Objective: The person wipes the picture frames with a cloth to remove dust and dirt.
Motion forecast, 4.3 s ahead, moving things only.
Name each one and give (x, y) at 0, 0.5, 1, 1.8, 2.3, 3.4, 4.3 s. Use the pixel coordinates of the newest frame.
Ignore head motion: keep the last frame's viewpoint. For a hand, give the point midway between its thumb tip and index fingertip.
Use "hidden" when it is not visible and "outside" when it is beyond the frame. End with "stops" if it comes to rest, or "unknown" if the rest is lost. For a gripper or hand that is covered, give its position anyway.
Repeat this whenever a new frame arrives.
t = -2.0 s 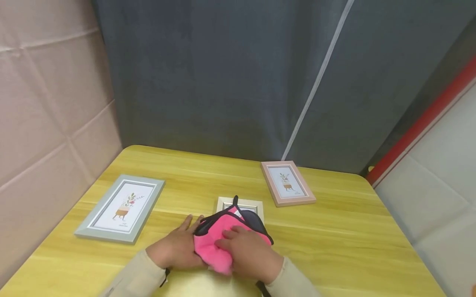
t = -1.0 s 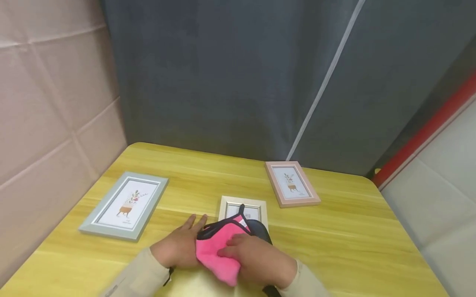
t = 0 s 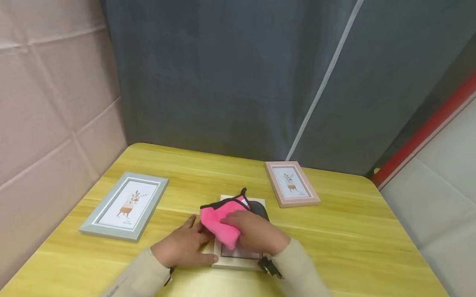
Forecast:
pink cleaning cloth with dark trim: (229, 219) (230, 229) (236, 209) (238, 250) (263, 237) (251, 240) (240, 242)
left hand: (218, 248) (217, 250) (217, 246) (219, 219) stops
right hand: (226, 233) (219, 247) (235, 219) (231, 272) (257, 260) (248, 258) (241, 257)

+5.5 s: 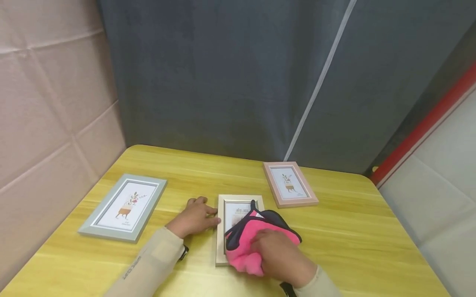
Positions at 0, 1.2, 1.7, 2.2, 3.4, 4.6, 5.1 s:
pink cleaning cloth with dark trim: (258, 239) (362, 206) (343, 221) stops
cream picture frame: (242, 228) (242, 228) (243, 228) (241, 225) (212, 176) stops
gray-blue picture frame: (126, 206) (126, 206) (126, 206) (126, 206) (127, 207) (242, 243) (245, 240)
right hand: (256, 264) (359, 209) (336, 228) stops

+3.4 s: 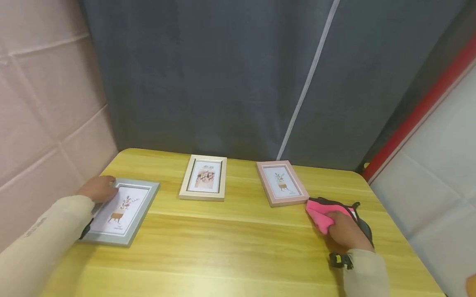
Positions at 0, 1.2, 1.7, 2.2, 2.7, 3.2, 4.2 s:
pink cleaning cloth with dark trim: (335, 218) (335, 218) (335, 218) (332, 203) (329, 187) (263, 220) (262, 219)
gray-blue picture frame: (120, 211) (236, 242) (238, 240) stops
left hand: (111, 186) (220, 216) (219, 228) (218, 231) (217, 238) (215, 244) (215, 244)

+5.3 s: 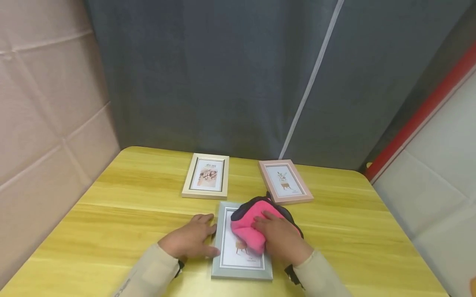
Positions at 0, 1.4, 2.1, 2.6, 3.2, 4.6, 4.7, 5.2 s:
pink cleaning cloth with dark trim: (263, 223) (258, 225) (257, 231) (263, 199) (264, 210) (244, 215) (256, 216) (242, 216)
right hand: (258, 234) (255, 237) (257, 245) (269, 207) (260, 218) (242, 232) (252, 231) (237, 231)

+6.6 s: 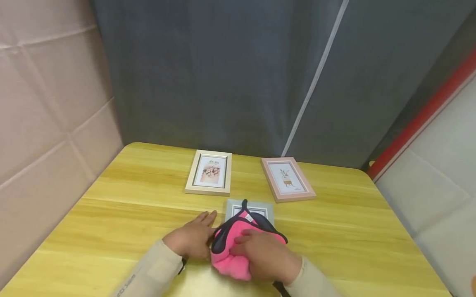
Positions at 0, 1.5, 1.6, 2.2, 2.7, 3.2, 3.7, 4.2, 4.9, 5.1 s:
pink cleaning cloth with dark trim: (244, 243) (243, 213) (242, 212) (245, 256) (266, 248) (247, 250) (269, 238) (256, 247) (251, 246) (267, 241)
left hand: (222, 246) (223, 245) (223, 244) (223, 217) stops
right hand: (235, 260) (237, 228) (240, 226) (241, 280) (260, 270) (238, 276) (264, 255) (248, 272) (249, 271) (261, 263)

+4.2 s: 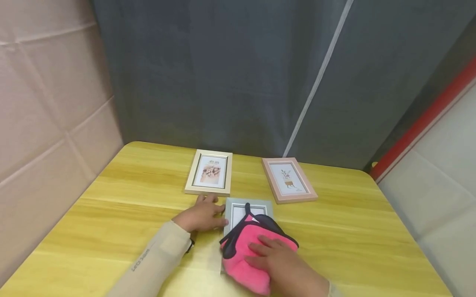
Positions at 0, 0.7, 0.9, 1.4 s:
pink cleaning cloth with dark trim: (256, 251) (251, 250) (267, 244) (252, 252)
right hand: (248, 276) (248, 275) (261, 267) (238, 281)

